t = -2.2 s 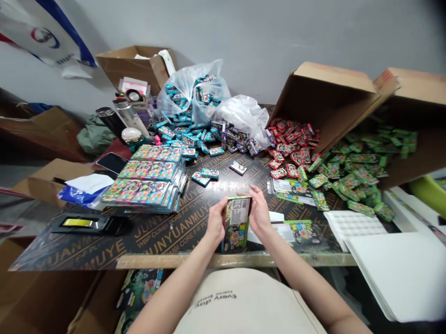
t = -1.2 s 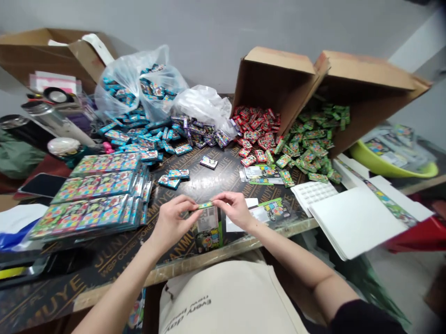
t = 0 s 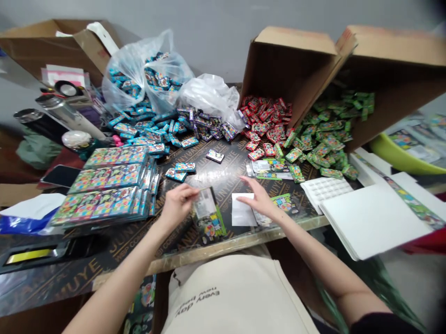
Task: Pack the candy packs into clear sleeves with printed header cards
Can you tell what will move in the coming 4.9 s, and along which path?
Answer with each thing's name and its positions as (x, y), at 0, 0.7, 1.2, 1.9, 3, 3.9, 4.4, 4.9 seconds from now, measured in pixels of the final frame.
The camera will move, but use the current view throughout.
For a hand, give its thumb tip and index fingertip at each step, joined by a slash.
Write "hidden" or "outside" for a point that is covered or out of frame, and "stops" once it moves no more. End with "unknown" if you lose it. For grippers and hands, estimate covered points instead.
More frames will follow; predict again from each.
clear sleeve with printed card: (208, 215) (226, 213) (226, 213) (226, 213) (226, 213) (226, 213) (226, 213) (205, 212)
white sticker sheet: (243, 210) (260, 193) (258, 190) (260, 192) (234, 185) (260, 214) (259, 214) (256, 214)
clear sleeve with printed card: (279, 206) (279, 206) (279, 206) (279, 206) (274, 212) (284, 198) stops
left hand: (197, 196)/(201, 194) (250, 201)/(242, 183) (244, 196)/(237, 179) (238, 191)/(235, 191) (220, 184)/(214, 185) (246, 197)/(245, 191) (245, 197)/(243, 189) (206, 186)/(203, 181)
right hand: (241, 199)/(241, 180) (266, 207)/(267, 199) (264, 194)/(260, 184) (267, 188)/(265, 194) (278, 204)/(282, 198) (256, 194)/(253, 189) (251, 194)/(247, 183) (255, 189)/(256, 177)

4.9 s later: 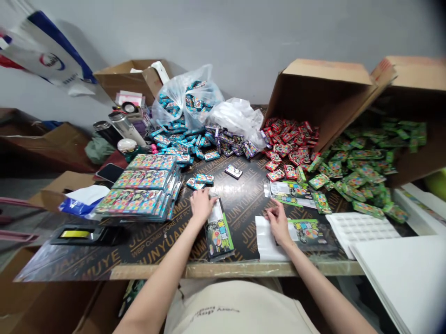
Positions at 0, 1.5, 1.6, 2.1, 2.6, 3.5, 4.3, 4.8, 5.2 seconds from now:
clear sleeve with printed card: (218, 228) (217, 251) (215, 250) (209, 255) (212, 250) (220, 241) (219, 247) stops
left hand: (221, 199)/(219, 194) (222, 211)/(220, 211) (221, 214)/(223, 212) (218, 215)/(218, 216) (223, 214)/(218, 216) (217, 217)/(214, 200) (223, 224)/(227, 225) (222, 221)/(220, 222) (223, 222)/(220, 223)
right hand: (271, 212)/(273, 199) (235, 208)/(247, 184) (237, 213)/(246, 195) (220, 210)/(227, 173) (222, 210)/(226, 175) (232, 220)/(235, 186) (241, 228)/(235, 216) (220, 214)/(227, 216) (218, 213)/(225, 216)

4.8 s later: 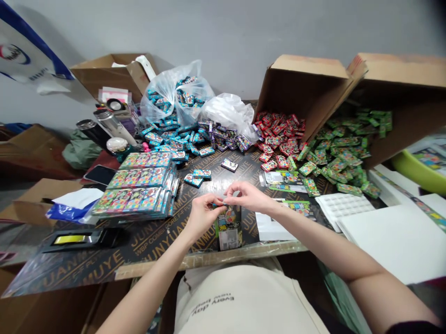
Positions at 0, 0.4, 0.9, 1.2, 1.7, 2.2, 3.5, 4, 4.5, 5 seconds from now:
clear sleeve with printed card: (229, 226) (228, 226) (226, 225) (170, 230) (141, 236) stops
clear sleeve with printed card: (282, 177) (282, 177) (282, 177) (282, 177) (280, 178) (284, 183) (223, 208) (237, 207) (233, 214) (225, 215)
left hand: (226, 208)/(224, 209) (227, 209)/(224, 210) (225, 217)/(223, 203) (183, 243)/(190, 230) (188, 229)/(190, 219) (223, 214)/(227, 209) (213, 193)/(230, 195) (231, 213)/(231, 203) (234, 213)/(231, 212) (220, 201)/(216, 216)
right hand: (225, 201)/(230, 203) (222, 201)/(228, 204) (227, 194)/(230, 188) (244, 185)/(243, 180) (277, 188)/(269, 176) (275, 190)/(267, 184) (241, 220)/(221, 210) (232, 204)/(236, 189) (235, 206)/(229, 184) (230, 199)/(226, 196)

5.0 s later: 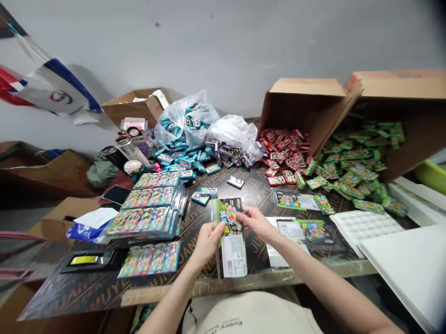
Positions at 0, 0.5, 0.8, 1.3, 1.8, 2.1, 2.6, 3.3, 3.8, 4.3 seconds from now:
clear sleeve with printed card: (231, 238) (239, 231) (234, 243) (237, 248) (239, 251) (235, 249) (207, 239) (201, 238) (214, 237) (212, 231)
blue candy pack: (208, 191) (208, 191) (208, 191) (208, 191) (208, 191) (208, 191) (208, 191) (236, 223) (243, 234) hidden
left hand: (225, 223)/(222, 238) (238, 242)/(238, 229) (225, 216)/(228, 217) (230, 231)/(230, 227) (233, 237)/(237, 234) (227, 232)/(229, 234) (192, 240)/(188, 236) (230, 224)/(227, 215) (226, 250)/(225, 216) (225, 243)/(223, 212)
right hand: (235, 220)/(231, 217) (242, 209)/(243, 205) (244, 212)/(237, 214) (247, 223)/(242, 220) (251, 230)/(245, 228) (250, 253)/(249, 221) (212, 200)/(211, 182) (237, 234)/(234, 205) (244, 249)/(238, 217) (238, 189)/(243, 175)

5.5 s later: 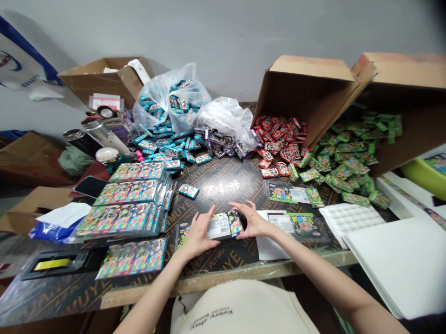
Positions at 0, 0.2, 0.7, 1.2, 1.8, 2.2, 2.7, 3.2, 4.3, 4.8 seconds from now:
clear sleeve with printed card: (206, 229) (207, 227) (210, 222) (202, 225) (203, 227) (214, 224) (211, 225) (218, 224) (224, 213) (231, 243)
red candy pack: (270, 173) (270, 173) (270, 173) (247, 179) (238, 211) (235, 218) hidden hidden hidden hidden
green candy pack: hidden hidden hidden hidden hidden hidden hidden (282, 180) (232, 205) hidden
left hand: (218, 241)/(215, 207) (217, 237)/(213, 205) (219, 230)/(210, 200) (221, 207)/(225, 206) (223, 236)/(217, 204) (221, 237)/(217, 204) (222, 228)/(220, 203) (235, 211)/(233, 203) (227, 230)/(213, 199) (220, 210)/(222, 215)
right hand: (238, 240)/(230, 206) (236, 237)/(236, 197) (233, 224)/(231, 198) (241, 187)/(251, 164) (239, 225)/(237, 199) (236, 237)/(234, 200) (314, 178)/(325, 164) (279, 188)/(292, 162) (240, 217)/(247, 188) (241, 204)/(244, 194)

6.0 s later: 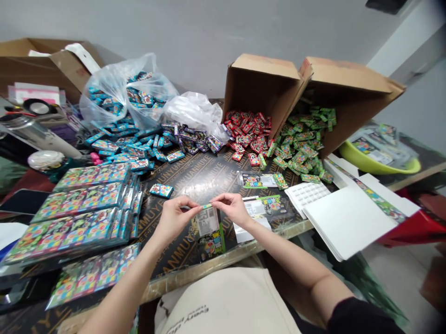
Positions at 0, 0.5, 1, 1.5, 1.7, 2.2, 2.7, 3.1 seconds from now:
clear sleeve with printed card: (210, 231) (210, 231) (208, 232) (203, 236) (203, 238) (204, 232) (175, 229) (200, 224)
left hand: (201, 209)/(199, 212) (196, 216)/(196, 213) (198, 216)/(207, 209) (196, 217)/(196, 219) (194, 218)/(196, 220) (194, 219)/(199, 211) (196, 253)/(206, 226) (199, 210)/(203, 202)
right hand: (213, 205)/(211, 204) (257, 192)/(254, 191) (260, 195)/(258, 197) (207, 203)/(212, 204) (195, 211)/(203, 211) (211, 195)/(208, 186) (249, 199)/(250, 200) (255, 193)/(256, 194)

